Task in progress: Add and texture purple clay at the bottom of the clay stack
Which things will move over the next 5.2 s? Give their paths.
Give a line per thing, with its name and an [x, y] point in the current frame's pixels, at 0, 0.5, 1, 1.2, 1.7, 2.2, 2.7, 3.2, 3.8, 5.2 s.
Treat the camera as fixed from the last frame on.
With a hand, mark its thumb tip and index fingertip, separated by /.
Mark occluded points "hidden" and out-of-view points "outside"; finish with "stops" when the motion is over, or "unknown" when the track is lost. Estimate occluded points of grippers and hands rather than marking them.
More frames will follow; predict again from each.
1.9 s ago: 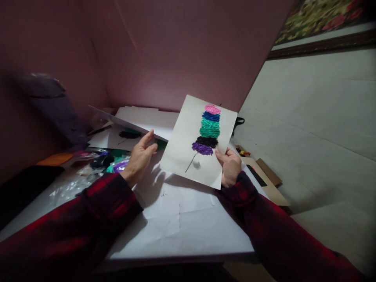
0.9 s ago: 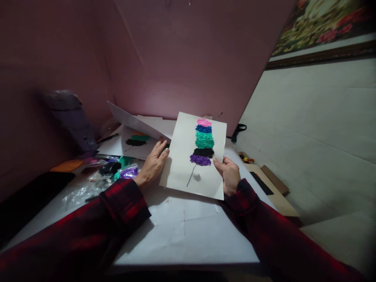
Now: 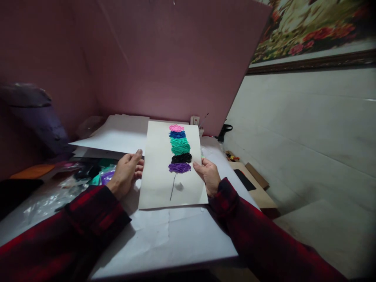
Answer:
left hand: [146, 152]/[144, 159] [153, 156]/[150, 164] [161, 168]/[163, 168] [160, 169]/[161, 168] [159, 168]/[161, 164] stops
right hand: [192, 163]/[193, 158] [192, 163]/[193, 158] [191, 163]/[192, 158] [192, 162]/[191, 160] [193, 160]/[190, 160] [189, 166]/[189, 159] [189, 166]/[190, 159] [192, 162]/[190, 160] [192, 162]/[190, 160] [203, 153]/[201, 157]

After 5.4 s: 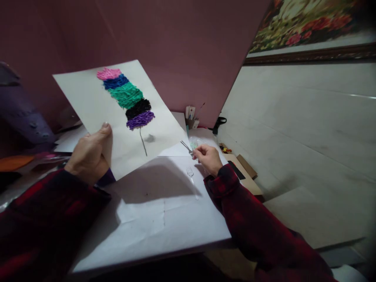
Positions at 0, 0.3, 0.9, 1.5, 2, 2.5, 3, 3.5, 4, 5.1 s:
cream paper with multicolored clay stack: [123, 113] [139, 136] [159, 166] [165, 174] stops
clear plastic fork: [193, 180] [193, 185] [200, 151] [196, 152] [197, 158] [195, 161] [194, 162] [194, 162] [195, 161] [192, 163]
left hand: [111, 126]/[114, 121] [128, 141]/[131, 138] [152, 165]/[150, 168] [154, 175]/[145, 179] [172, 202]/[179, 206] [171, 208]/[182, 199] stops
right hand: [192, 151]/[193, 155] [186, 174]/[188, 169] [198, 152]/[191, 142] [183, 156]/[182, 164] [184, 164]/[187, 167] [184, 170]/[186, 170] [184, 171]/[185, 172] [186, 171]/[186, 172] [188, 170]/[188, 171] [183, 173]/[182, 174]

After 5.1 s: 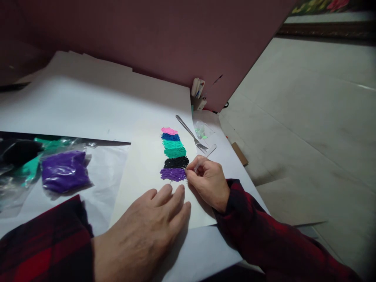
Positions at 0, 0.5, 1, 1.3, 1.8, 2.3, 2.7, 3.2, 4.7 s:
clear plastic fork: [201, 160] [204, 158] [202, 161] [202, 160] [214, 155] [228, 156] [236, 165] [181, 211] [149, 190]
left hand: [173, 222]/[187, 208] [172, 224]/[187, 208] [173, 221]/[188, 207] [172, 222]/[188, 206] [172, 222]/[188, 208] [173, 223]/[189, 210] [174, 205]/[174, 210] unknown
right hand: [188, 171]/[188, 173] [191, 171]/[191, 172] [187, 172]/[188, 174] [189, 173]/[188, 175] [193, 164]/[197, 165] [204, 153]/[207, 151] [208, 165]/[196, 162] [182, 213]/[173, 204] [187, 168]/[185, 178]

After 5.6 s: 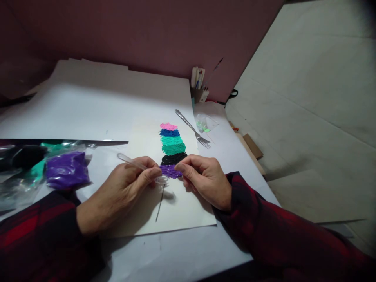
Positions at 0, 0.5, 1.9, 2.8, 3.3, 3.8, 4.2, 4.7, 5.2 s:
clear plastic fork: [141, 168] [143, 166] [146, 164] [137, 160] [141, 162] [142, 162] [134, 160] [142, 164] [144, 163]
left hand: [161, 165]/[160, 181] [161, 166]/[160, 181] [161, 164]/[156, 179] [155, 158]/[149, 176] [157, 161]/[149, 178] [157, 161]/[147, 178] [151, 159]/[148, 175] [157, 162]/[151, 178] [158, 162]/[148, 180]

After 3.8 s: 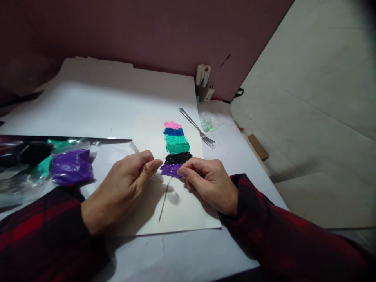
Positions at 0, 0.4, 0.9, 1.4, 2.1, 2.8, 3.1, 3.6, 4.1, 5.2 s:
clear plastic fork: [145, 161] [138, 159] [145, 163] [147, 163] [142, 160] [148, 163] [149, 163] [148, 161] [147, 161] [142, 158]

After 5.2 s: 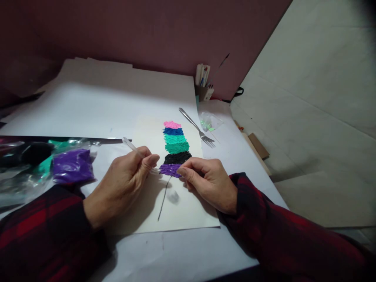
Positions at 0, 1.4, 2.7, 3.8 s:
clear plastic fork: [142, 157] [141, 158] [140, 157] [134, 154]

